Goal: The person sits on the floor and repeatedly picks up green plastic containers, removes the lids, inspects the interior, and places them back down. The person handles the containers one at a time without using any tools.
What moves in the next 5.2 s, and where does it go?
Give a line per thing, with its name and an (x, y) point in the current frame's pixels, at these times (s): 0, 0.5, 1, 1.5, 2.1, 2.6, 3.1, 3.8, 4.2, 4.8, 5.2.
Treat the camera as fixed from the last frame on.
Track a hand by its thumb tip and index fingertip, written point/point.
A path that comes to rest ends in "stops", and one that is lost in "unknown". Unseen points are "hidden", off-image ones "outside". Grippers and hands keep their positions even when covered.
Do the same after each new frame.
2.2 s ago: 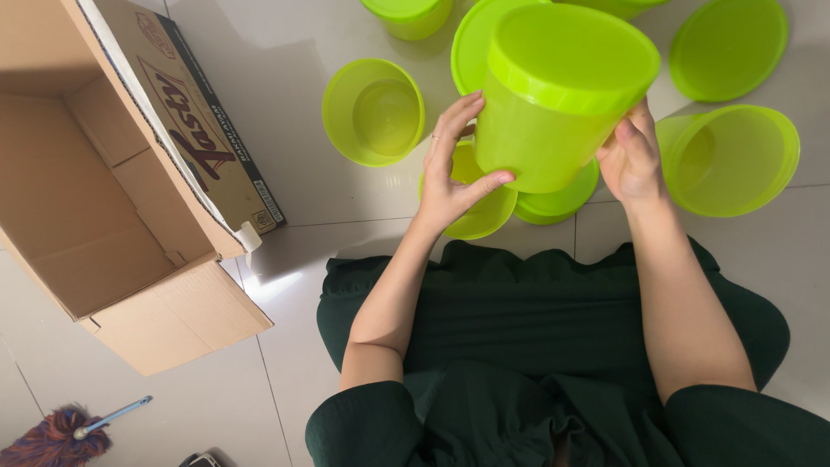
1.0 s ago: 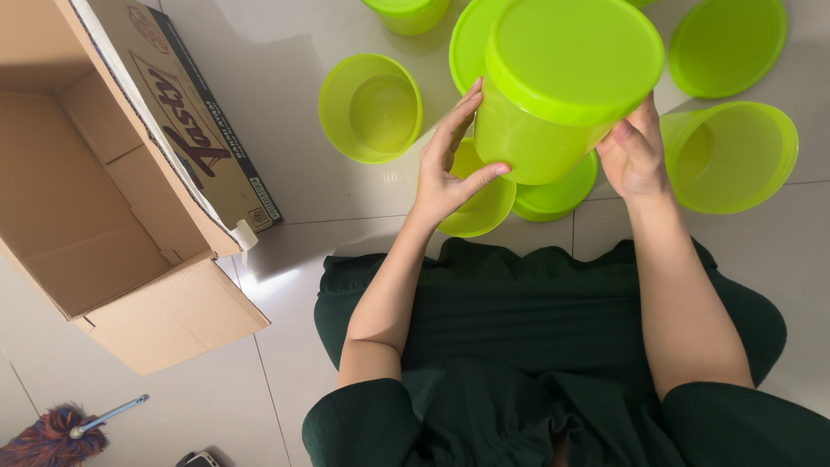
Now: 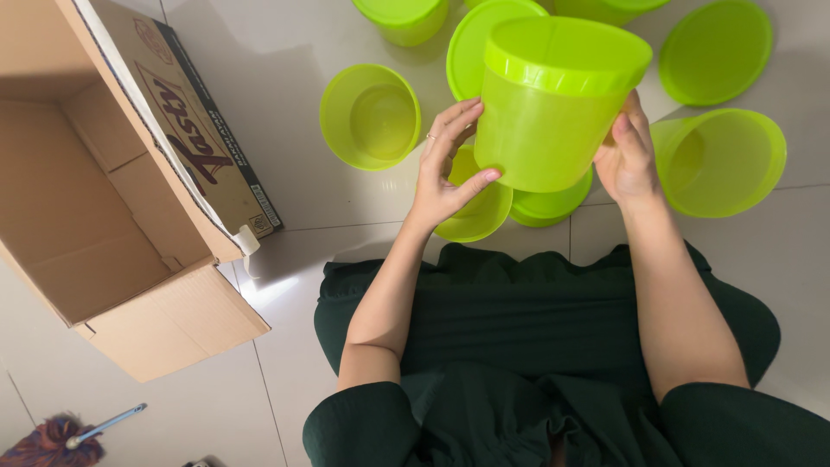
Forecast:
translucent green plastic container: (550, 125) (547, 123) (544, 115) (560, 116) (559, 111) (558, 110) (557, 109) (542, 113) (503, 109) (529, 136) (535, 138)
round green plastic lid: (568, 52) (562, 54) (556, 45) (587, 45) (594, 42) (592, 44) (591, 43) (571, 48) (550, 65) (589, 113) (592, 114)
left hand: (500, 172)/(478, 108) (495, 168)/(476, 105) (487, 166)/(476, 103) (478, 145)/(483, 111) (490, 155)/(482, 103) (494, 158)/(481, 100) (489, 154)/(478, 99) (475, 150)/(467, 94) (492, 190)/(431, 89) (518, 213)/(474, 125) (517, 215)/(471, 122)
right hand: (622, 118)/(602, 68) (619, 120)/(604, 61) (620, 119)/(596, 73) (614, 137)/(635, 67) (607, 145)/(647, 63) (606, 144)/(643, 64) (610, 139)/(639, 67) (593, 140)/(628, 80) (624, 147)/(592, 79) (605, 171)/(607, 67) (609, 161)/(595, 78)

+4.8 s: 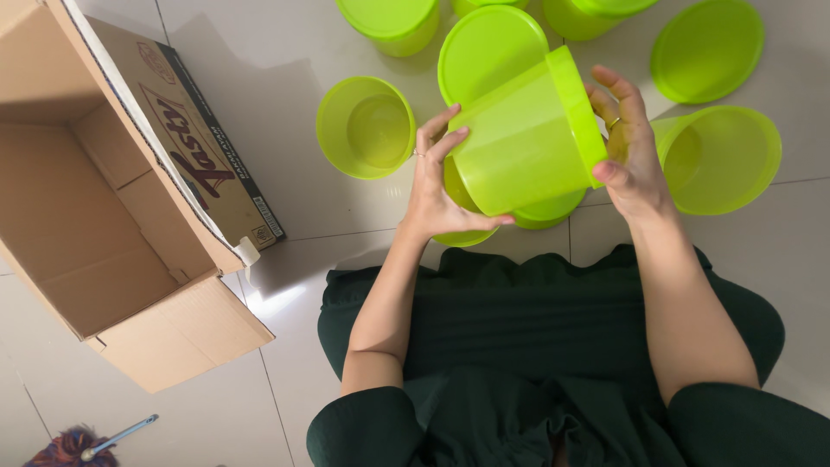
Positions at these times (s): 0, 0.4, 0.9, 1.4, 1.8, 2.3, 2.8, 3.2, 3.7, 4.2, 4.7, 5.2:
translucent green plastic container: (519, 140) (525, 142) (511, 122) (520, 120) (525, 125) (526, 133) (524, 138) (518, 144) (551, 114) (532, 125) (522, 127) (469, 109)
round green plastic lid: (577, 115) (581, 116) (565, 95) (572, 88) (578, 95) (578, 101) (576, 107) (569, 113) (613, 74) (587, 92) (582, 96) (626, 65)
left hand: (512, 216)/(464, 131) (511, 218)/(462, 128) (489, 192)/(443, 103) (507, 200)/(447, 105) (502, 202)/(453, 108) (487, 192)/(459, 113) (468, 184)/(463, 119) (452, 177)/(463, 125) (507, 217)/(451, 104) (512, 216)/(456, 108) (454, 181)/(446, 108) (381, 134)/(422, 109)
right hand: (594, 173)/(594, 69) (598, 162)/(583, 80) (626, 153)/(622, 66) (593, 157)/(607, 70) (603, 167)/(615, 74) (607, 169)/(616, 79) (607, 175)/(609, 93) (602, 182)/(596, 100) (647, 143)/(630, 80) (621, 165)/(612, 96) (622, 170)/(609, 96) (703, 113)/(614, 65)

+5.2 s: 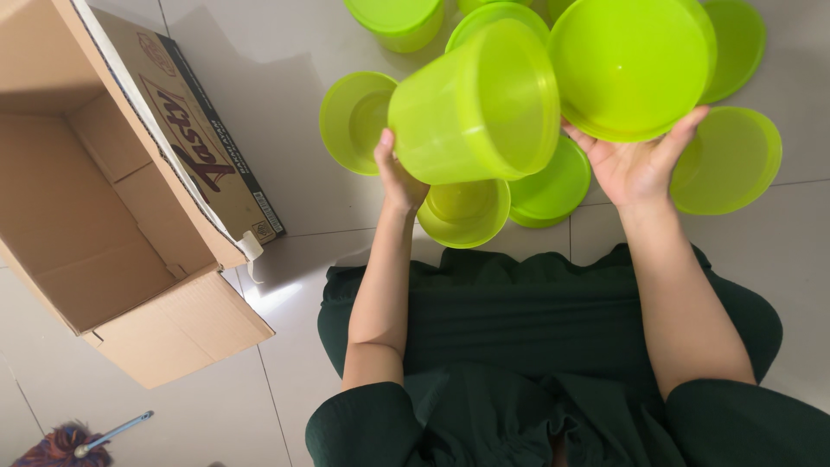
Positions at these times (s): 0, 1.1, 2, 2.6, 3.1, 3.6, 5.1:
translucent green plastic container: (472, 106) (434, 125) (434, 128) (441, 118) (441, 116) (440, 110) (432, 107)
round green plastic lid: (632, 65) (608, 65) (598, 64) (596, 81) (550, 111) (564, 80) (595, 47)
left hand: (383, 131)/(425, 106) (351, 130)/(389, 100) (350, 129)/(387, 98) (353, 130)/(392, 95) (363, 136)/(404, 102) (360, 143)/(395, 105) (350, 143)/(375, 104)
right hand: (709, 114)/(620, 64) (700, 86)/(582, 66) (601, 138)/(624, 68) (553, 163)/(618, 86) (589, 122)/(601, 83) (602, 112)/(592, 83) (608, 98)/(641, 68)

